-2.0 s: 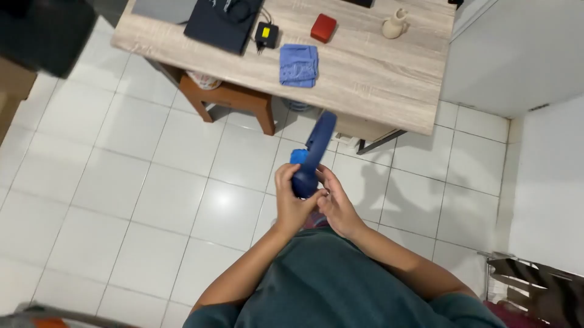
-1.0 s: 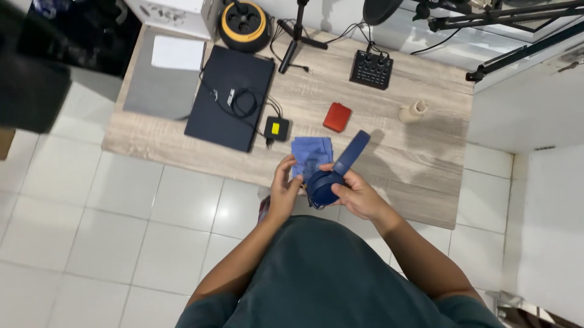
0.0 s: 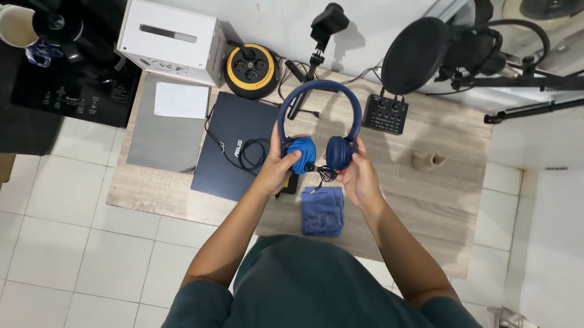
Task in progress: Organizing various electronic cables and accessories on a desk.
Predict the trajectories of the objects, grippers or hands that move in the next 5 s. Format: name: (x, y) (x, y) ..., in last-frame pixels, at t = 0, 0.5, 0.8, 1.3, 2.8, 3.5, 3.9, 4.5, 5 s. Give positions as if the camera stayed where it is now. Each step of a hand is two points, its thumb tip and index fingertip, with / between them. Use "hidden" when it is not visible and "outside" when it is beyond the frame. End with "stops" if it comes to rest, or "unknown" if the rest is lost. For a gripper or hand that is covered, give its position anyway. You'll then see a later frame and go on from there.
blue headphones: (319, 130) (335, 96) (333, 92) (325, 126) (328, 99) (318, 100) (337, 128) (337, 118) (340, 107)
black tripod with phone holder: (315, 62) (315, 62) (315, 62) (315, 62) (320, 28) (329, 50) stops
left hand: (300, 154)/(283, 117) (283, 90)/(292, 66) (292, 51)/(301, 46) (305, 90)/(308, 82) (311, 10)/outside (302, 100)/(299, 92) (327, 133)/(319, 121) (335, 124)/(316, 115) (344, 119)/(321, 110)
right hand: (354, 154)/(349, 132) (361, 101)/(377, 74) (353, 96)/(365, 74) (346, 109)/(351, 95) (361, 83)/(352, 77) (352, 84)/(344, 77) (362, 125)/(360, 119) (357, 119)/(364, 113) (359, 112)/(371, 103)

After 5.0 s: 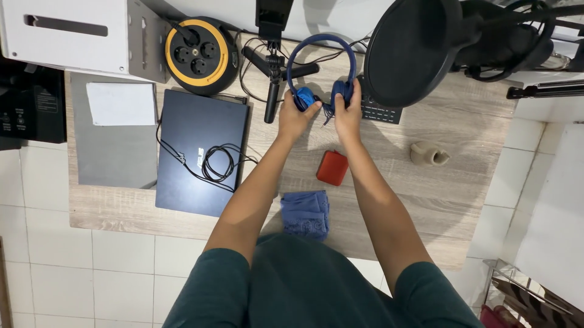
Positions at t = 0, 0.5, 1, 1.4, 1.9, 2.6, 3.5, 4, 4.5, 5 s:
black laptop charger with cable: (250, 160) (250, 160) (250, 160) (250, 160) (250, 160) (250, 160) (168, 199) (99, 217) (115, 194) (170, 191)
left hand: (321, 104)/(294, 90) (328, 97)/(299, 88) (313, 115)/(293, 89) (309, 110)/(294, 93) (303, 120)/(288, 103) (243, 182)/(242, 176) (203, 167)/(191, 150) (184, 169)/(194, 155) (174, 164)/(172, 155) (208, 172)/(206, 159)
right hand: (338, 93)/(355, 78) (337, 103)/(358, 85) (334, 115)/(351, 93) (332, 123)/(346, 99) (332, 127)/(347, 104) (270, 182)/(266, 164) (235, 173)/(245, 140) (179, 189)/(182, 153) (230, 174)/(241, 154) (237, 183)/(247, 175)

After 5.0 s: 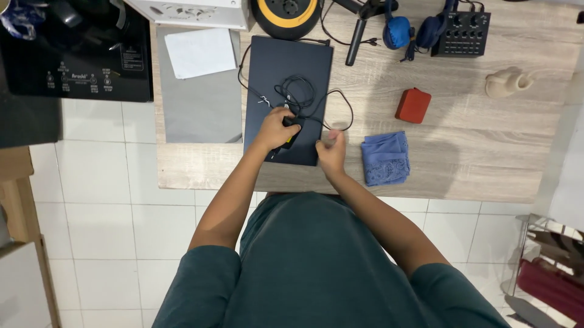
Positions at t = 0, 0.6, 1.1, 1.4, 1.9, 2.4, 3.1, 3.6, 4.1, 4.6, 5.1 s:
black laptop charger with cable: (288, 133) (302, 131) (308, 132) (303, 133) (277, 143) stops
folded blue cloth: (385, 159) (400, 148) (386, 151) (371, 151) (247, 146) (185, 98) (183, 97) (189, 120) stops
red JBL speaker: (413, 105) (413, 105) (413, 105) (413, 105) (413, 105) (413, 105) (413, 105) (413, 105) (413, 105) (403, 118) (367, 136)
left hand: (299, 127)/(293, 116) (302, 124)/(296, 114) (305, 123)/(300, 112) (303, 124)/(298, 112) (232, 162)/(225, 140) (184, 120)/(153, 103) (202, 125)/(184, 108) (260, 144)/(256, 132) (366, 151)/(367, 138) (396, 128)/(394, 96) (373, 171)/(355, 117)
right hand: (319, 142)/(329, 134) (374, 154)/(383, 143) (395, 158)/(413, 148) (380, 155)/(377, 144) (267, 146)/(262, 135) (216, 121)/(210, 94) (204, 105)/(204, 74) (305, 139)/(311, 121) (395, 139)/(413, 130) (395, 130)/(416, 113) (370, 144)/(375, 113)

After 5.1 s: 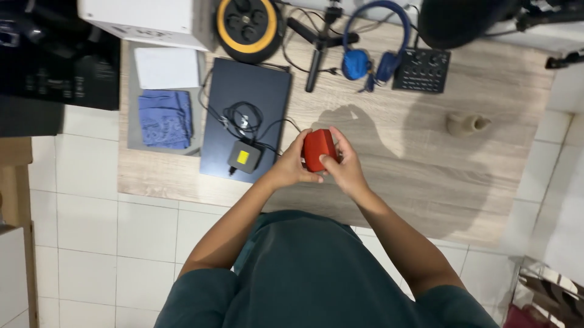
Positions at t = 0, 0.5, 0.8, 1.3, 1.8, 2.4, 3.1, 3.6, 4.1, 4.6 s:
black laptop charger with cable: (244, 157) (244, 157) (244, 157) (244, 157) (244, 157) (244, 157) (311, 209) (319, 221) stops
red JBL speaker: (319, 149) (217, 104) (167, 33) (153, 4) (170, 23) stops
dark ASUS laptop: (245, 120) (245, 120) (245, 120) (245, 120) (245, 120) (269, 138) (304, 164) (356, 191) (360, 186) (359, 185)
left hand: (322, 183)/(311, 130) (200, 134)/(224, 87) (151, 55)/(154, 34) (136, 20)/(129, 3) (182, 100)/(175, 86) (254, 93)/(246, 71) (266, 143)/(254, 139) (307, 193)/(299, 193) (313, 196)/(306, 196) (313, 197)/(304, 199)
right hand: (323, 157)/(331, 128) (225, 112)/(229, 85) (179, 42)/(180, 18) (173, 9)/outside (256, 83)/(262, 70) (298, 185)/(298, 184) (355, 187)/(356, 189) (403, 175)/(407, 173) (404, 163)/(410, 159) (404, 166)/(412, 157)

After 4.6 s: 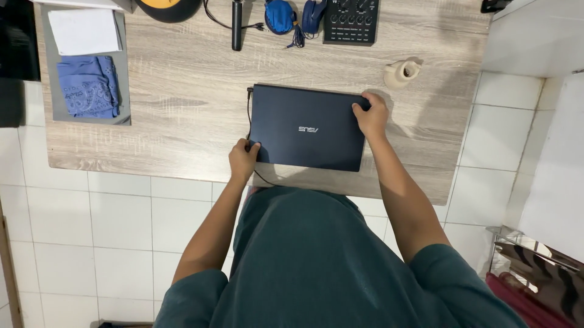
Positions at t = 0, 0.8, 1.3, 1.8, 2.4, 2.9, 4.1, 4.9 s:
small beige ceramic vase: (401, 73) (401, 73) (401, 73) (401, 73) (393, 66) (389, 72) (430, 42) outside
left hand: (258, 143)/(251, 146) (262, 99)/(259, 86) (259, 95)/(260, 87) (259, 99)/(261, 87) (274, 112)/(264, 95) (280, 117)/(275, 103) (307, 115)/(303, 101) (367, 90)/(363, 75)
right hand: (355, 103)/(364, 93) (361, 117)/(383, 107) (364, 100)/(377, 88) (369, 118)/(381, 107) (385, 76)/(409, 49) (396, 90)/(416, 56) (411, 52)/(437, 34) (450, 12)/outside

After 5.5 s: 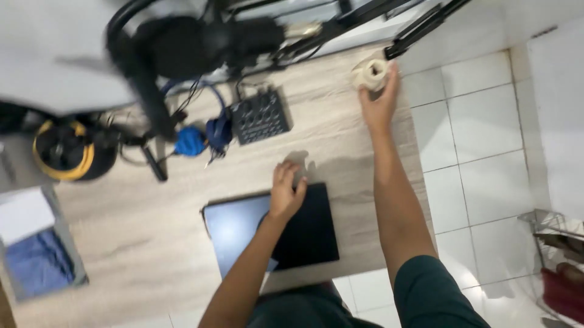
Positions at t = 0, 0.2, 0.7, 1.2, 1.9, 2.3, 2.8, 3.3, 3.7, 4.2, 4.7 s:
black laptop charger with cable: (203, 217) (203, 217) (231, 274) (221, 260) (216, 245) (215, 297) (185, 318) outside outside outside outside
dark ASUS laptop: (272, 230) (272, 230) (271, 221) (263, 227) (229, 242) stops
left hand: (303, 179)/(297, 166) (231, 194)/(228, 187) (211, 204)/(217, 187) (207, 202)/(215, 188) (197, 209)/(194, 202) (198, 272)/(203, 262) (129, 326)/(114, 313) outside outside outside outside
right hand: (360, 89)/(389, 65) (337, 145)/(349, 127) (316, 196)/(327, 176) (313, 197)/(326, 176) (299, 207)/(304, 190) (231, 305)/(232, 300) (248, 297)/(252, 293) outside (239, 317)/(239, 308) outside outside

